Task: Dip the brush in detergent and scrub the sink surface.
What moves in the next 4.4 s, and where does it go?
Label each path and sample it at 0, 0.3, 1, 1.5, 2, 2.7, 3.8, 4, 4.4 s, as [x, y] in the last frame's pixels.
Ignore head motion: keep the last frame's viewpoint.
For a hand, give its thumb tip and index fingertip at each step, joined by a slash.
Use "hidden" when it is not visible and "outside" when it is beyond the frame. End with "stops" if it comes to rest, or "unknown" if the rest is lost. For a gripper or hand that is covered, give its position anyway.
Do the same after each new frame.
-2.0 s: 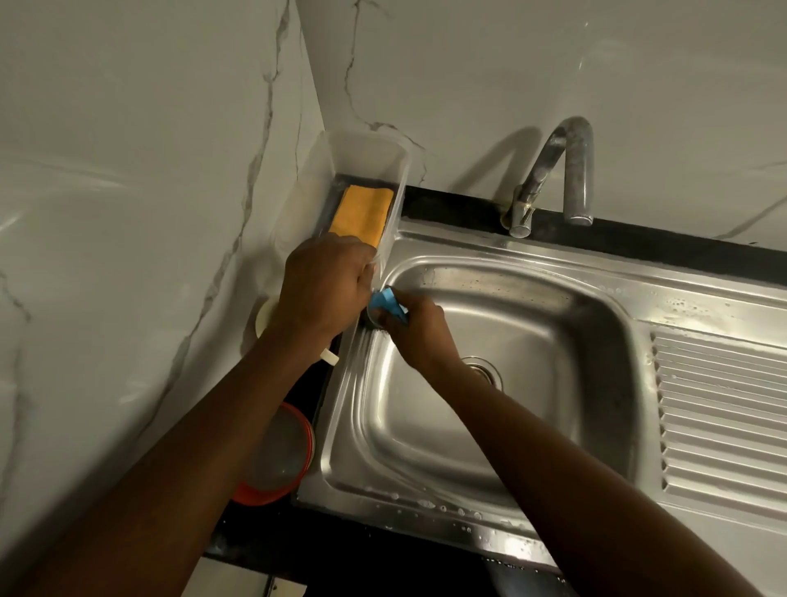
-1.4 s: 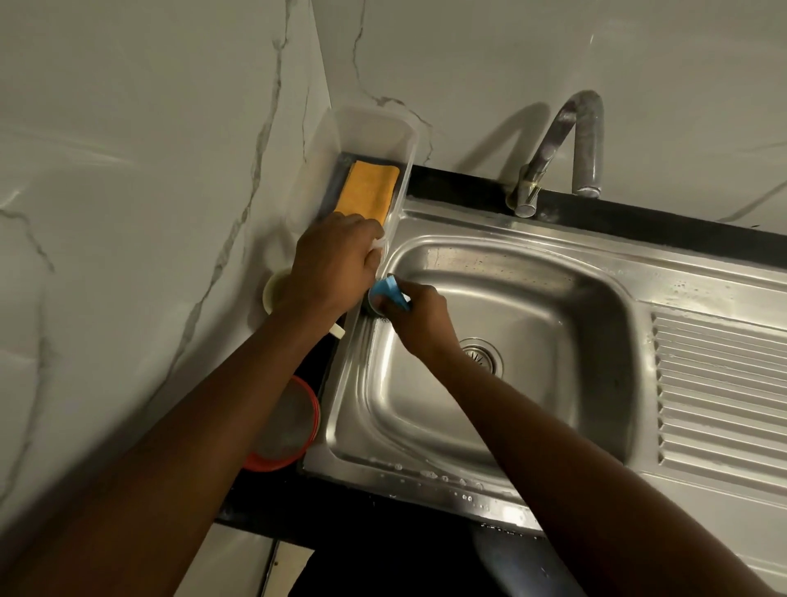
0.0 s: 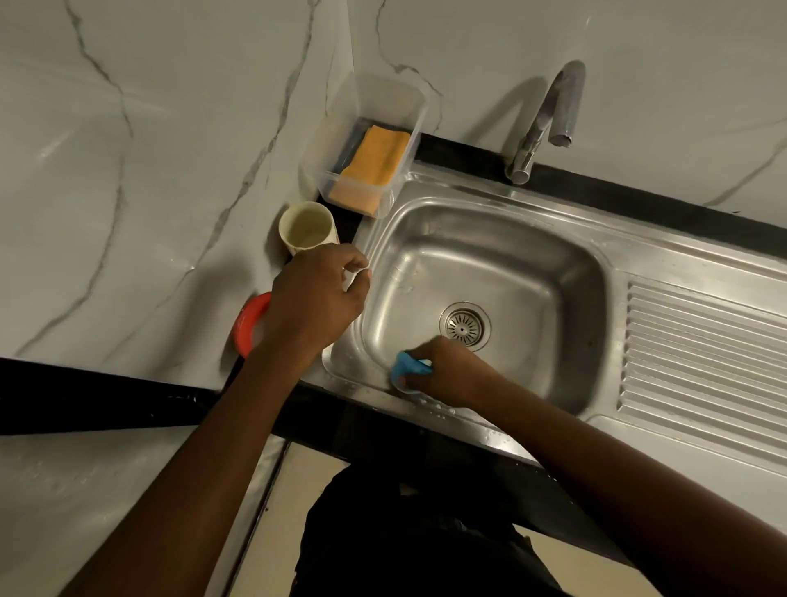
blue scrub brush: [416, 367] [354, 356] [445, 380] [573, 426] [427, 342] [270, 321] [391, 292] [389, 305] [397, 280]
left hand: [366, 270]/[365, 266] [371, 291]/[369, 282] [423, 337]/[422, 335] [406, 353]/[406, 352] [304, 349]/[301, 349] [258, 360]/[251, 379] [351, 304]/[350, 315] [352, 300]/[351, 313] [356, 290]/[348, 314]
right hand: [403, 382]/[402, 358] [345, 368]/[344, 344] [433, 390]/[434, 367] [557, 436]/[550, 413] [418, 346]/[418, 321] [266, 324]/[280, 308] [399, 279]/[392, 285] [386, 316]/[385, 306] [400, 284]/[394, 280]

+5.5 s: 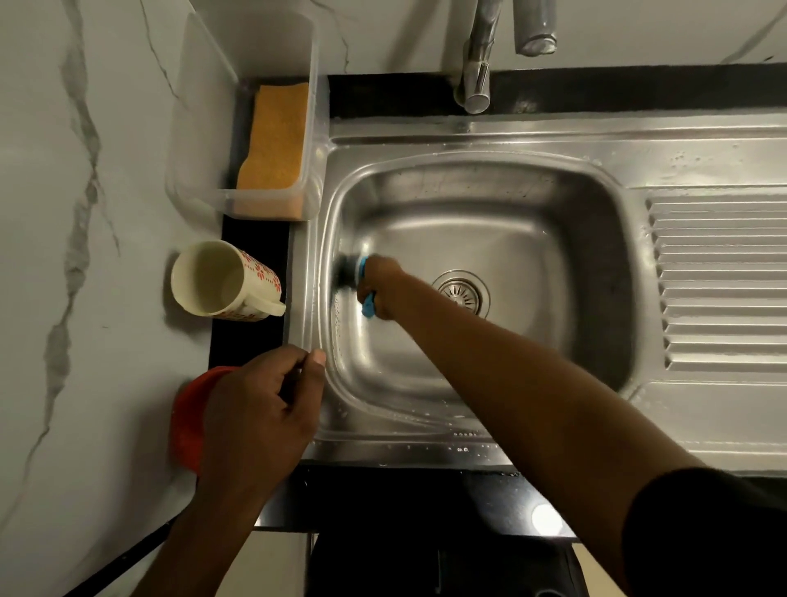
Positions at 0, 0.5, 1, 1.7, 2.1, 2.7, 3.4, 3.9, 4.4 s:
blue scrub brush: [363, 279] [365, 247] [366, 310] [367, 339] [393, 368] [388, 369] [415, 373] [412, 377] [408, 375]
left hand: [319, 355]/[313, 388] [308, 356]/[307, 391] [316, 356]/[312, 391] [302, 372]/[302, 404] [321, 375]/[317, 408] [330, 382]/[331, 406] [310, 381]/[312, 403] [322, 379]/[322, 404] [332, 376]/[329, 404]
right hand: [363, 297]/[361, 284] [375, 244]/[372, 242] [368, 300]/[376, 297] [365, 331]/[375, 322] [374, 348]/[382, 350] [374, 348]/[380, 356] [394, 368]/[406, 371] stops

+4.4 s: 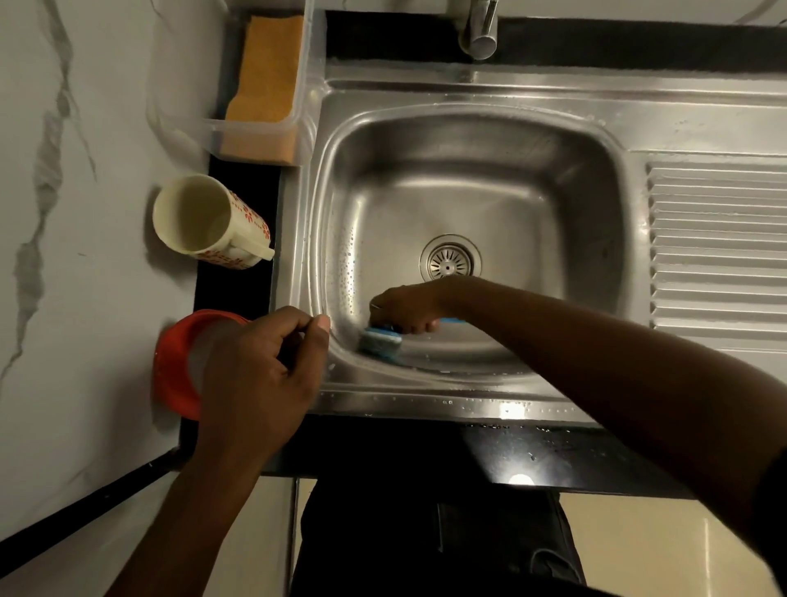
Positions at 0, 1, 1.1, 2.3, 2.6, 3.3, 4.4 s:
blue scrub brush: [397, 334] [456, 344] [411, 340] [467, 351] [433, 342] [501, 344] [495, 342]
left hand: [322, 318]/[318, 347] [339, 327]/[333, 356] [341, 329]/[335, 358] [333, 347]/[328, 377] [341, 339]/[337, 367] [363, 324]/[355, 359] [355, 349]/[352, 379]
right hand: [387, 323]/[395, 328] [443, 335]/[454, 344] [400, 326]/[411, 333] [444, 334]/[461, 340] [413, 330]/[430, 335] [476, 340]/[492, 340] [487, 346]/[498, 348]

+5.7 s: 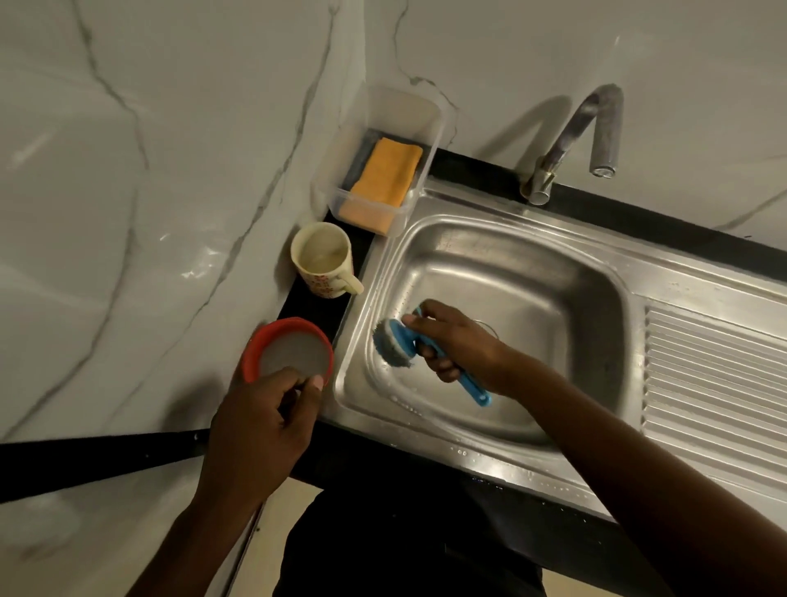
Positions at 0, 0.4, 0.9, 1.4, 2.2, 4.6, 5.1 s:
blue scrub brush: [425, 348] [293, 352] [267, 365] [407, 325] [440, 238] hidden [544, 260]
left hand: [319, 379]/[312, 404] [273, 397]/[272, 422] [284, 389]/[281, 419] [338, 337]/[331, 366] [444, 309]/[431, 332] [431, 315]/[418, 337] [438, 307]/[425, 330]
right hand: [405, 317]/[418, 332] [286, 358]/[290, 335] [269, 375]/[261, 342] [384, 303]/[391, 307] [441, 255]/[439, 233] unknown

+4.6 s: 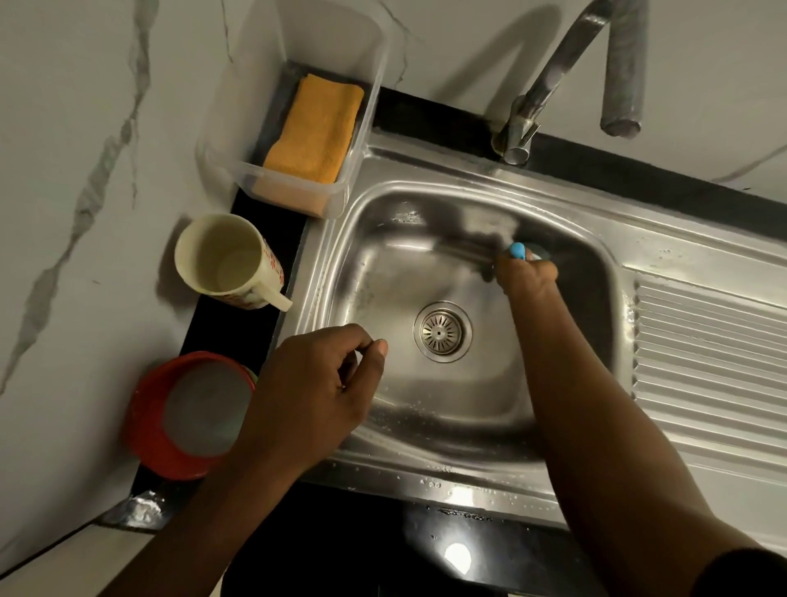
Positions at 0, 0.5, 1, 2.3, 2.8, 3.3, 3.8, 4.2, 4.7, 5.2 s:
blue scrub brush: hidden [525, 240] [434, 217] [375, 255] [376, 236] [386, 375] [556, 284] [553, 312] [586, 276] [598, 268]
left hand: [384, 340]/[368, 372] [392, 333]/[377, 364] [393, 331]/[381, 361] [386, 338]/[371, 365] [364, 337]/[352, 367] [408, 323]/[396, 342] [425, 332]/[411, 358] [447, 328]/[430, 355] [455, 349]/[435, 378] [453, 366]/[435, 393]

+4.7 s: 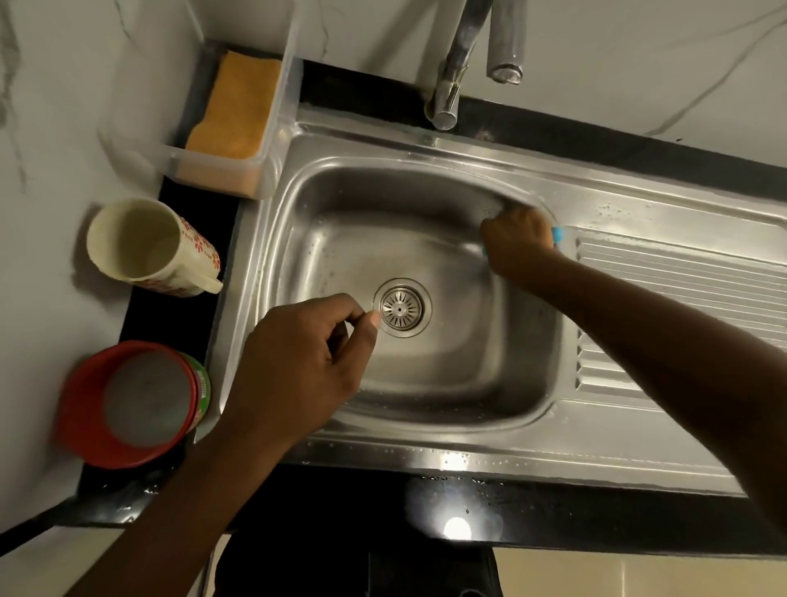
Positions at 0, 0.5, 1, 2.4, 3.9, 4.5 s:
blue scrub brush: [529, 238] [538, 228] [531, 291] [513, 371] [125, 388] [509, 289]
left hand: [377, 311]/[362, 342] [375, 328]/[363, 356] [366, 349]/[352, 379] [375, 391]/[362, 424] [221, 467]/[211, 525] [362, 397]/[351, 425]
right hand: [499, 244]/[501, 233] [506, 241]/[512, 228] [510, 317]/[515, 305] [478, 368]/[499, 376] [116, 406]/[111, 363] [485, 289]/[491, 295]

